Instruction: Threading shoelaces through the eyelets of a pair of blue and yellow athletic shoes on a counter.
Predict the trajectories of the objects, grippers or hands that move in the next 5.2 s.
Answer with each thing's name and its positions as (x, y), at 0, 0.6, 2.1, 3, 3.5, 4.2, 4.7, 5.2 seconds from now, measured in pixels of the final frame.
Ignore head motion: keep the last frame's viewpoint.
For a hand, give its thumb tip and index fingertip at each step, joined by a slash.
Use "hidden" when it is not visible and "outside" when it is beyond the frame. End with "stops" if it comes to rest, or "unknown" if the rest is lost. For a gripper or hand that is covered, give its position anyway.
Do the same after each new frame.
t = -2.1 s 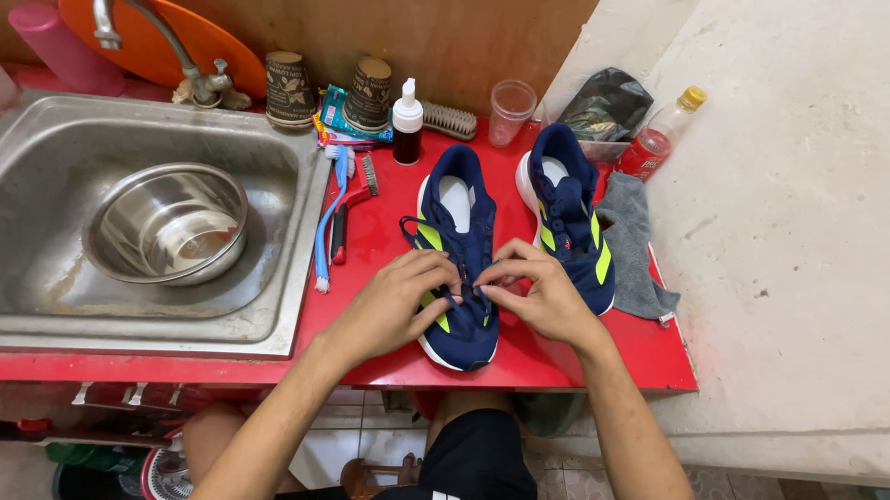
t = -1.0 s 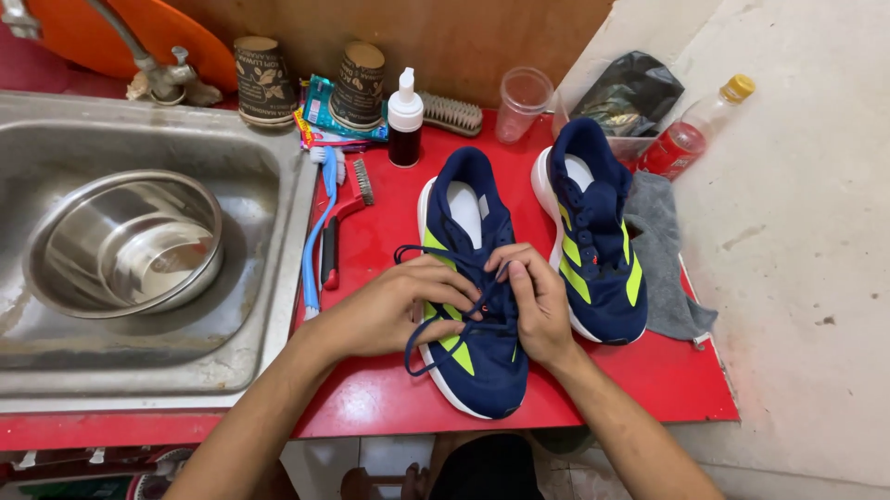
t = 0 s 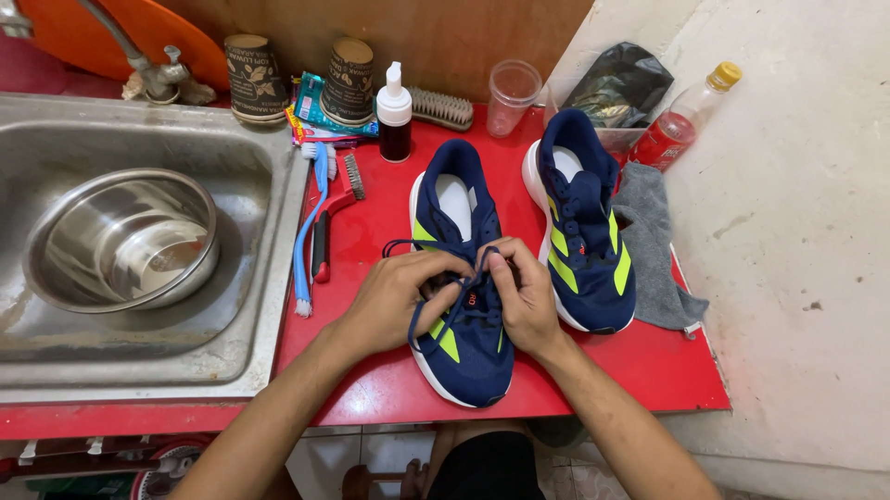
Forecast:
navy blue shoelace: (448, 285) (443, 279) (349, 306) (507, 343) (493, 290) (464, 308) (475, 300) (489, 301)
left hand: (459, 285)/(472, 276) (451, 276)/(456, 265) (163, 286)/(150, 251) (480, 337)/(496, 295) (494, 248)/(506, 238) (461, 251)/(480, 249) (460, 287)/(476, 286) (481, 281)/(488, 273)
right hand: (495, 251)/(483, 271) (482, 261)/(481, 265) (462, 289)/(468, 256) (533, 312)/(541, 264) (492, 250)/(489, 224) (493, 244)/(493, 234) (492, 278)/(491, 275) (501, 295)/(510, 297)

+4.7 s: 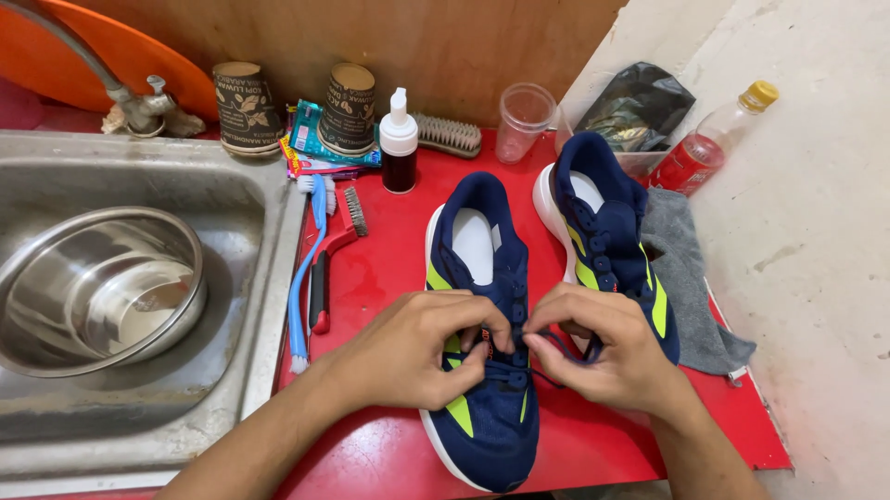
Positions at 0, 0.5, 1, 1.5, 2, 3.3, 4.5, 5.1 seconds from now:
navy and neon yellow athletic shoe: (481, 331) (479, 327) (468, 275) (463, 279) stops
navy blue shoelace: (503, 364) (516, 360) (490, 309) (484, 309) (473, 314) (469, 309) (438, 306) (444, 308)
left hand: (485, 348)/(504, 348) (506, 337)/(513, 326) (491, 280)/(489, 275) (484, 302)/(486, 293) (479, 313)/(482, 303) (472, 296)/(467, 287) (442, 272)/(435, 266) (438, 272)/(449, 271)
right hand: (521, 336)/(521, 334) (530, 352)/(542, 355) (502, 297)/(507, 295) (504, 301)/(490, 303) (498, 311)/(480, 315) (502, 306)/(478, 286) (488, 319)/(478, 307) (489, 322)/(488, 314)

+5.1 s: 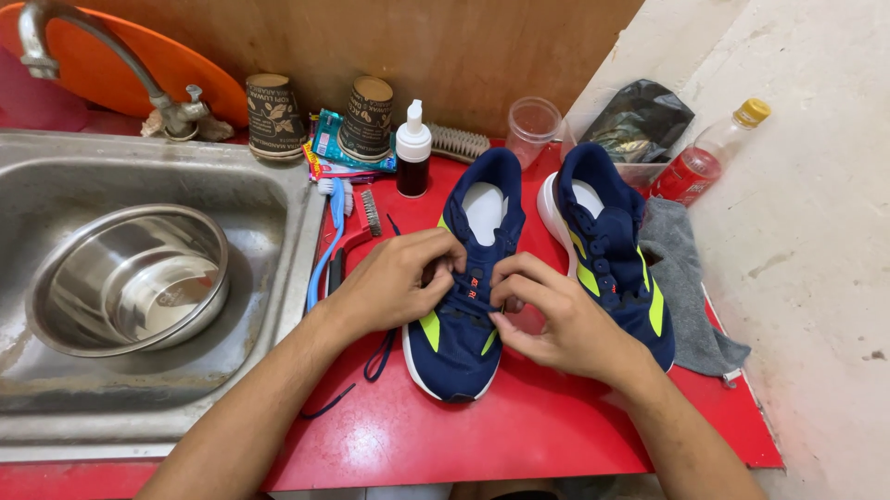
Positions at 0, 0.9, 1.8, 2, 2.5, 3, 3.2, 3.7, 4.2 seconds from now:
navy and neon yellow athletic shoe: (466, 278) (465, 276) (474, 281) (474, 280) (475, 280) (496, 275) (494, 276) (507, 275) (498, 280)
navy blue shoelace: (452, 303) (395, 285) (473, 306) (483, 308) (523, 282) (501, 303) (458, 325) (513, 247) (574, 246)
left hand: (447, 269)/(457, 269) (289, 153)/(293, 155) (467, 311)/(457, 301) (468, 316)/(457, 302) (472, 315)/(456, 304) (458, 303)/(449, 293) (452, 295)/(448, 284) (478, 300)/(473, 291) (480, 271)/(467, 263)
right hand: (493, 316)/(492, 309) (495, 311)/(496, 307) (502, 274)/(502, 279) (510, 273)/(506, 280) (624, 251)/(628, 243) (617, 245)/(622, 238) (497, 280)/(503, 264) (555, 250)/(556, 249) (736, 221)/(728, 226)

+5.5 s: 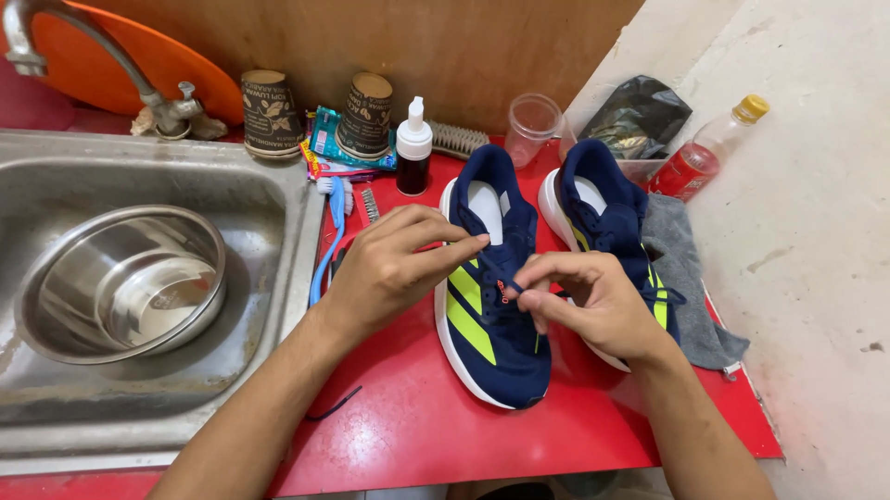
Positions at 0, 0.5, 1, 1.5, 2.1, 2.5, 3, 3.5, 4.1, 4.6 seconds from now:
navy blue shoelace: (512, 292) (512, 312) (531, 318) (509, 317) (507, 316) (504, 315) (503, 316) (503, 316) (509, 317) (536, 296)
left hand: (464, 253)/(487, 244) (461, 240)/(483, 231) (446, 215)/(463, 206) (465, 253)/(480, 235) (470, 288)/(482, 277) (468, 296)/(482, 282) (463, 300)/(475, 289) (470, 300)/(477, 290) (480, 294)/(482, 293) (472, 290)/(476, 287)
right hand: (521, 297)/(506, 292) (567, 275)/(570, 286) (604, 342)/(583, 354) (539, 262)/(526, 272) (504, 298)/(493, 293) (504, 297)/(491, 291) (503, 297)/(492, 291) (502, 298)/(492, 291) (506, 292)/(494, 289) (646, 200)/(650, 200)

